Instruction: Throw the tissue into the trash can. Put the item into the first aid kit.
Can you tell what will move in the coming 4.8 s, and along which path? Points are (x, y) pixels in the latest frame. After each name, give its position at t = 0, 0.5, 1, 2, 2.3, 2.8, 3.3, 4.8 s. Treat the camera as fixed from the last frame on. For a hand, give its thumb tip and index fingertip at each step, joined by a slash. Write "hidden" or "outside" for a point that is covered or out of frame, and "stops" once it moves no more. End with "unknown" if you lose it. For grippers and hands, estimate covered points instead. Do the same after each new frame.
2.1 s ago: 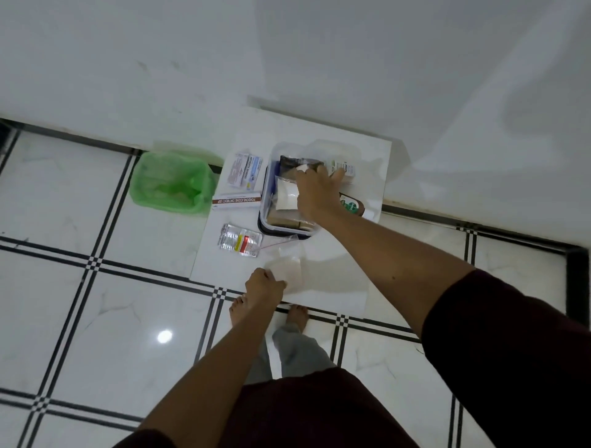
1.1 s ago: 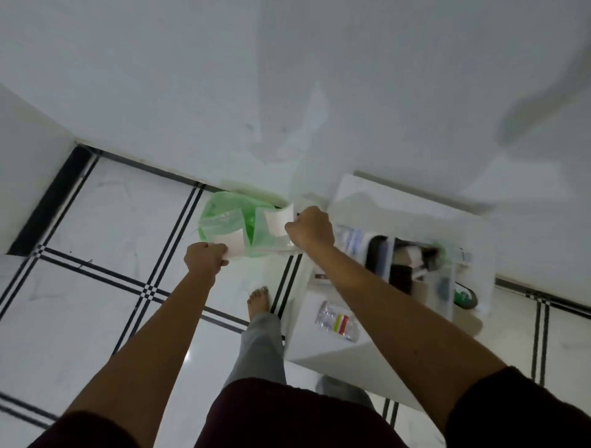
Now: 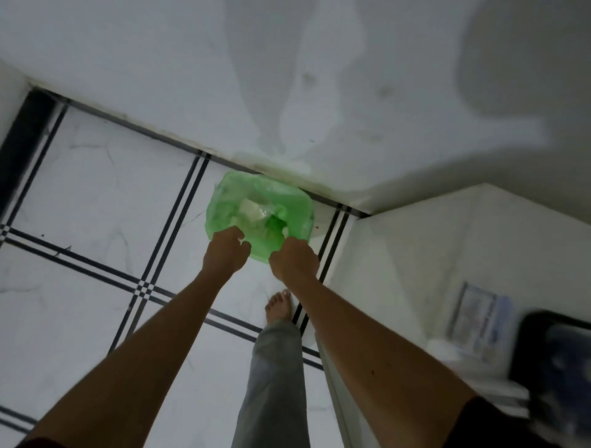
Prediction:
long white ointment box with red stripe: (489, 390) (489, 390) (489, 390) (489, 390) (489, 390) (489, 390) (489, 390) outside
left hand: (245, 243)/(242, 237) (464, 447)/(446, 409) outside outside outside outside outside outside/(499, 425)
right hand: (282, 253)/(286, 253) outside outside outside outside outside outside outside

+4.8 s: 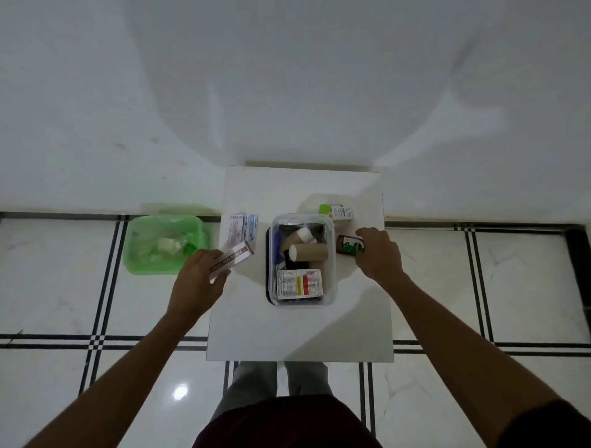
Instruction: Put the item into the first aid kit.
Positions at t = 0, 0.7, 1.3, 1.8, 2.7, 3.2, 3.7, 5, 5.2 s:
tan bandage roll: (308, 252) (308, 252) (308, 252) (296, 241) (301, 240) (299, 250) (303, 252) stops
long white ointment box with red stripe: (230, 260) (308, 283) (301, 288) stops
brown bottle with green label: (350, 245) (351, 240) (300, 262) (295, 263) (296, 269) stops
left hand: (225, 273)/(221, 257) (294, 288)/(300, 271) (277, 289)/(276, 281) (282, 290)/(278, 280) (283, 284)/(278, 258) (279, 277)/(280, 259) (282, 268)/(281, 244) (238, 230)/(235, 220) (231, 227)/(235, 223)
right hand: (361, 254)/(358, 234) (352, 254)/(356, 238) (301, 274)/(295, 250) (304, 272)/(296, 254) (313, 248)/(307, 244) (317, 251)/(310, 238) (317, 259)/(313, 252) (340, 218)/(338, 195) (342, 221)/(342, 194)

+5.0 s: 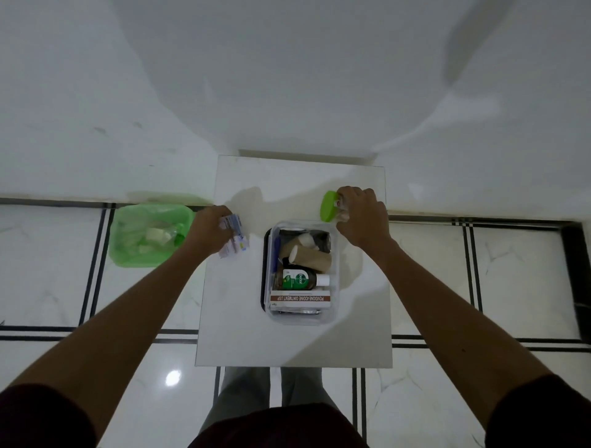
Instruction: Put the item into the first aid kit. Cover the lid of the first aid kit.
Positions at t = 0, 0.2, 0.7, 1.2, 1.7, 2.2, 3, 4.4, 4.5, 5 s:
tan bandage roll: (310, 258) (310, 258) (310, 258) (310, 258) (305, 262) (301, 283) (305, 282) (282, 296) (282, 296) hidden
white and blue medicine packet: (233, 235) (231, 242) (293, 319) (305, 321) (288, 359) (288, 359) (288, 359) (288, 359) (288, 359) hidden
small clear jar with green cap: (336, 207) (339, 208) (315, 240) (302, 246) (311, 248) (304, 254) (295, 272) (295, 272) (295, 272) hidden
black lid with first aid label: (264, 270) (264, 270) (264, 270) (264, 270) (264, 270) (264, 270) (259, 282) (315, 279) (306, 293) (280, 284)
clear plastic first aid box: (303, 272) (303, 272) (303, 272) (303, 272) (303, 272) (303, 272) (300, 276) (288, 266) (271, 270) (286, 263)
left hand: (232, 233)/(229, 222) (225, 230)/(229, 225) (283, 277)/(288, 265) (288, 281)/(272, 277) (305, 271)/(295, 242) (287, 292)/(285, 270) (277, 275)/(263, 245) (262, 267)/(261, 260) (253, 254)/(259, 256) (260, 236)/(250, 225)
right hand: (343, 223)/(341, 198) (345, 227)/(346, 198) (310, 250)/(320, 214) (295, 257)/(307, 224) (300, 259)/(310, 221) (311, 254)/(306, 224) (308, 273)/(309, 259) (311, 264)/(313, 255) (281, 279)/(295, 261) (313, 251)/(331, 239)

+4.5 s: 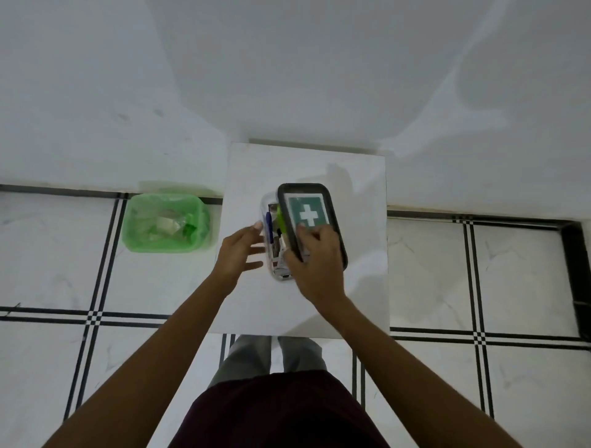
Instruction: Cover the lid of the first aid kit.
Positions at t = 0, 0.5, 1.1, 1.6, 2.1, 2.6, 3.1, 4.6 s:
black lid with first aid label: (311, 224) (292, 230) (294, 232) (301, 228) stops
clear plastic first aid box: (278, 238) (292, 235) (294, 236) (301, 231) stops
left hand: (262, 224)/(267, 229) (268, 210)/(259, 201) (272, 233)/(268, 239) (279, 225)/(273, 234) (270, 191)/(274, 215) (271, 189)/(276, 221) (268, 178)/(270, 194) (299, 221)/(286, 198)
right hand: (287, 246)/(300, 231) (316, 224)/(333, 215) (322, 225)/(321, 233) (326, 225)/(327, 231) (334, 194)/(331, 214) (333, 194)/(320, 211) (328, 179)/(329, 191) (307, 222)/(320, 197)

